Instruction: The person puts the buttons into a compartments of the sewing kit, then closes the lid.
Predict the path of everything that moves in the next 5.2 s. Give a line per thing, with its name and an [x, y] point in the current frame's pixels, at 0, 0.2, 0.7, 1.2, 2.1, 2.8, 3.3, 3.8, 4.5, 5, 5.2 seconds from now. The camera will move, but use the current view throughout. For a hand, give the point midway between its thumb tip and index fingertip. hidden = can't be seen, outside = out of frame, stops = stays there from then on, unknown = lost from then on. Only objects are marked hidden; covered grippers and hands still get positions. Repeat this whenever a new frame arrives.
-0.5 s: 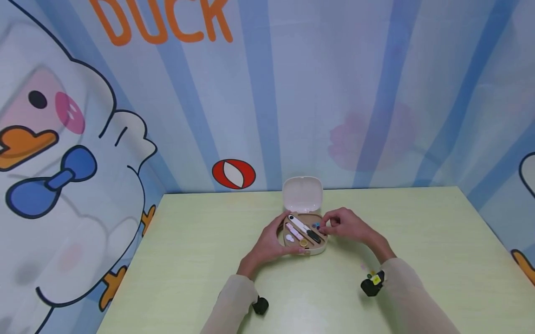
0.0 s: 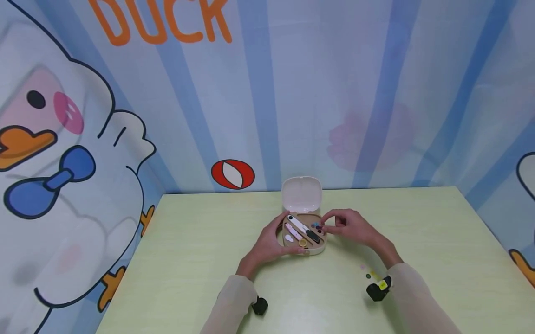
pink button: [362, 267] [362, 267] [362, 267] [362, 267] [362, 266] [362, 266] [355, 255] [335, 243] [323, 231] stops
right hand: [318, 222] [323, 225] [341, 244] [350, 256] [354, 260] [355, 260] [348, 249] [328, 238] [317, 228] [317, 225] [323, 225]

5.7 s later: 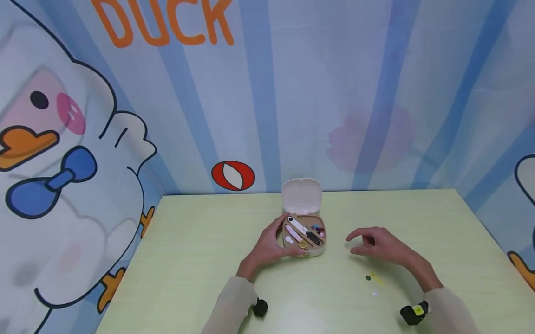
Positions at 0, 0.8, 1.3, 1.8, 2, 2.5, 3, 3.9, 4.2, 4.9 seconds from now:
dark green button: [368, 277] [368, 277] [365, 275] [365, 273] [362, 272] [350, 261] [331, 243] [319, 230] stops
right hand: [342, 241] [358, 264] [357, 266] [357, 265] [354, 264] [343, 253] [324, 237] [315, 226] [314, 222] [337, 238]

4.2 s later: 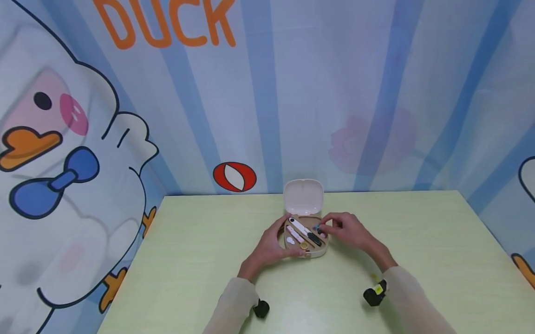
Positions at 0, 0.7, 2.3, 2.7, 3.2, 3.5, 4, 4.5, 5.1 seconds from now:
golden yellow button: [374, 275] [374, 275] [373, 275] [372, 276] [368, 276] [363, 273] [346, 264] [334, 246] [324, 233]
right hand: [315, 223] [339, 239] [365, 269] [363, 269] [359, 269] [355, 266] [340, 256] [328, 240] [318, 228]

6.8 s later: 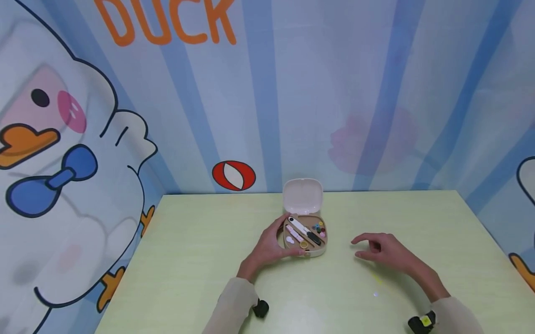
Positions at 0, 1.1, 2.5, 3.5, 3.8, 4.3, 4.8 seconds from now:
pale yellow button: [374, 277] [373, 276] [353, 263] [325, 232] [321, 230] [314, 228] [315, 229]
right hand: [346, 243] [365, 267] [346, 254] [320, 227] [315, 226] [311, 223] [318, 220]

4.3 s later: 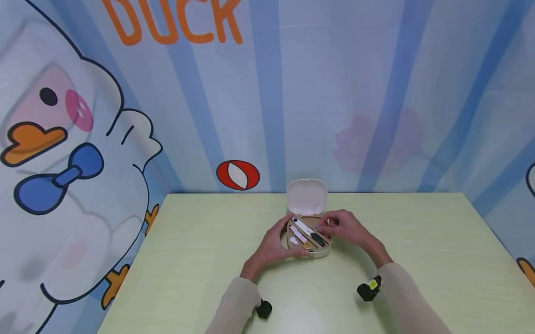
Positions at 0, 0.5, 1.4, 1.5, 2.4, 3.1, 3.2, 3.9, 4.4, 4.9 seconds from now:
yellow button: [383, 284] [383, 284] [383, 284] [383, 284] [383, 284] [382, 282] [381, 281] [366, 269] [353, 252] [338, 236]
right hand: [315, 224] [322, 221] [361, 249] [364, 254] [374, 274] [373, 273] [371, 272] [357, 261] [347, 247] [332, 232]

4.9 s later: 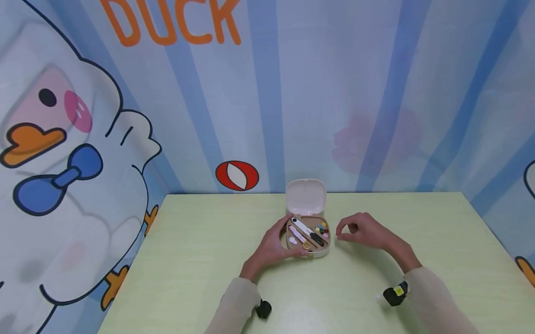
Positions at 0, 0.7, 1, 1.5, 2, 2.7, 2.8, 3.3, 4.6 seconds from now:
yellow button: [337, 236] [326, 227] [323, 224] [319, 220] stops
white button: [379, 296] [379, 296] [379, 296] [379, 296] [379, 296] [379, 296] [379, 296] hidden [368, 282]
right hand: [331, 232] [320, 224] [317, 221] [314, 216] [323, 219] [350, 255] [352, 260] [364, 277] [360, 274]

